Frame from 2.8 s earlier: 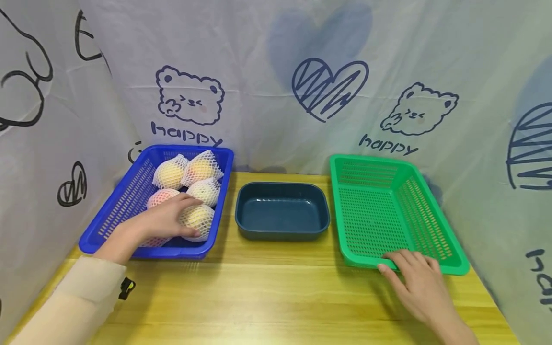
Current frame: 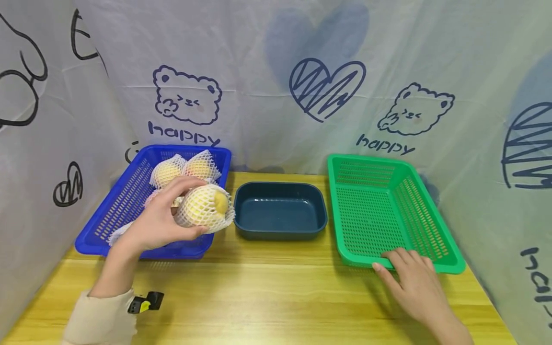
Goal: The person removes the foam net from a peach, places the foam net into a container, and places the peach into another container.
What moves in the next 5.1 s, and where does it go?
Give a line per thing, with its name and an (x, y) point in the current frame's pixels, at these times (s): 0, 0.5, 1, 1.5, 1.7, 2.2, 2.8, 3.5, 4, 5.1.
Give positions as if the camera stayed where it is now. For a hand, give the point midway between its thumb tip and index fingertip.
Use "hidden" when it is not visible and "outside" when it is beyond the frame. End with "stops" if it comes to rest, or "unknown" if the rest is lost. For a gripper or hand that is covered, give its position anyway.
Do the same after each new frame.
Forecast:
yellow peach: (207, 208) (247, 236) (266, 258) (272, 269) (272, 270) (276, 270) (279, 269) (283, 272) stops
white foam net sleeve: (205, 209) (246, 237) (265, 259) (272, 271) (272, 272) (276, 272) stops
left hand: (210, 205) (248, 232) (267, 253) (273, 264) (272, 265) (277, 262) (279, 260) (271, 247) (228, 231) (173, 246)

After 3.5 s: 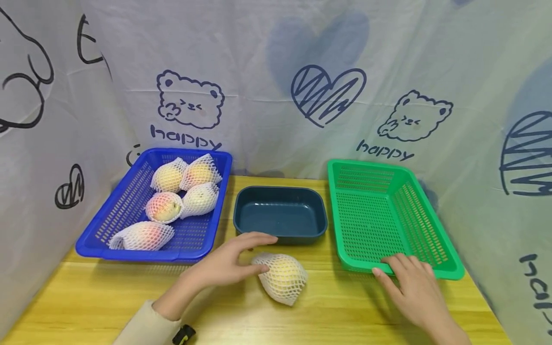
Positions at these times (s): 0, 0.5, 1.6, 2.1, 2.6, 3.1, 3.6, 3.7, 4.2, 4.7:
left hand: (271, 251) (229, 234) (174, 249) stops
right hand: (370, 262) (370, 262) (370, 262) (360, 247) (321, 240) (282, 253) (268, 265) stops

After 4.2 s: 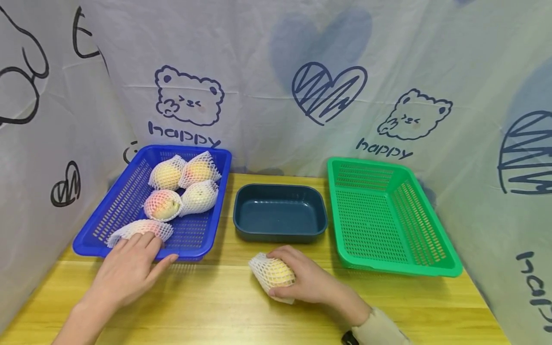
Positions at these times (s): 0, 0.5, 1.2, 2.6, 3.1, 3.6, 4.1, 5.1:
yellow peach: (279, 275) (279, 273) (283, 254) (290, 219) (287, 219) (278, 205) (272, 202) (283, 210)
white foam net sleeve: (273, 276) (274, 275) (277, 254) (282, 218) (278, 217) (270, 205) (264, 202) (275, 211)
left hand: (172, 250) (173, 247) (183, 239) (279, 213) (276, 213) (264, 199) (258, 197) (272, 204)
right hand: (267, 268) (266, 264) (270, 247) (281, 217) (278, 217) (305, 198) (290, 202) (287, 209)

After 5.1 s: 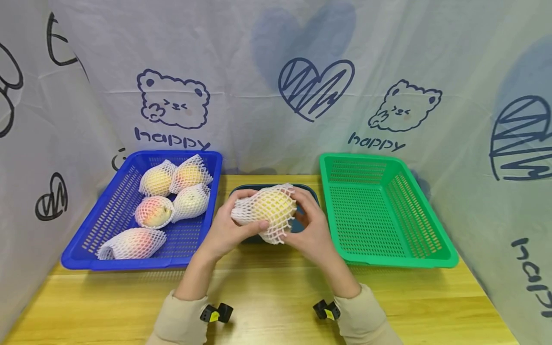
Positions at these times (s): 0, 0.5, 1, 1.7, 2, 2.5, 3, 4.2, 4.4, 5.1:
yellow peach: (274, 211) (277, 209) (281, 206) (289, 204) (304, 203) (353, 193) (370, 180) (339, 181) stops
white foam net sleeve: (266, 213) (265, 210) (267, 207) (259, 205) (252, 201) (265, 192) (275, 187) (276, 209) stops
left hand: (263, 206) (260, 204) (251, 203) (238, 200) (233, 196) (248, 189) (258, 185) (258, 207) stops
right hand: (278, 210) (282, 207) (287, 202) (290, 200) (306, 197) (349, 186) (359, 173) (332, 174) (332, 174) (338, 173)

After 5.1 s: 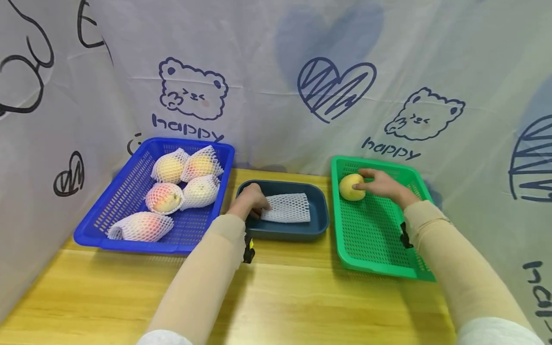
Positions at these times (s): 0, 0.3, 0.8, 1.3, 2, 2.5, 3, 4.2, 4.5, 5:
left hand: (267, 205) (266, 203) (268, 187) (265, 181) (218, 184) (167, 183) (156, 203) (163, 225) (162, 222) (159, 211)
right hand: (350, 177) (357, 175) (365, 170) (367, 201) (352, 258) (356, 260) stops

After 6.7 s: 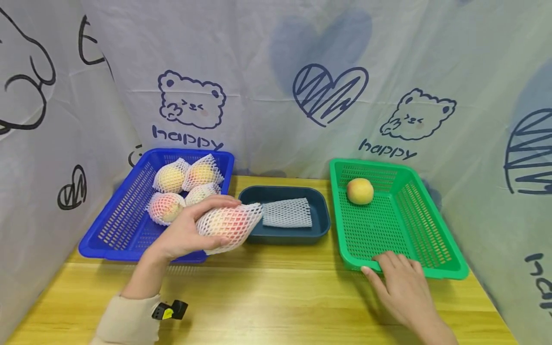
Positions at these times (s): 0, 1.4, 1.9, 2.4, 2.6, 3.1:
pinkish peach in white foam net: (227, 226) (284, 275) stops
left hand: (234, 220) (288, 272) (286, 267) (286, 267) (286, 268) (283, 261)

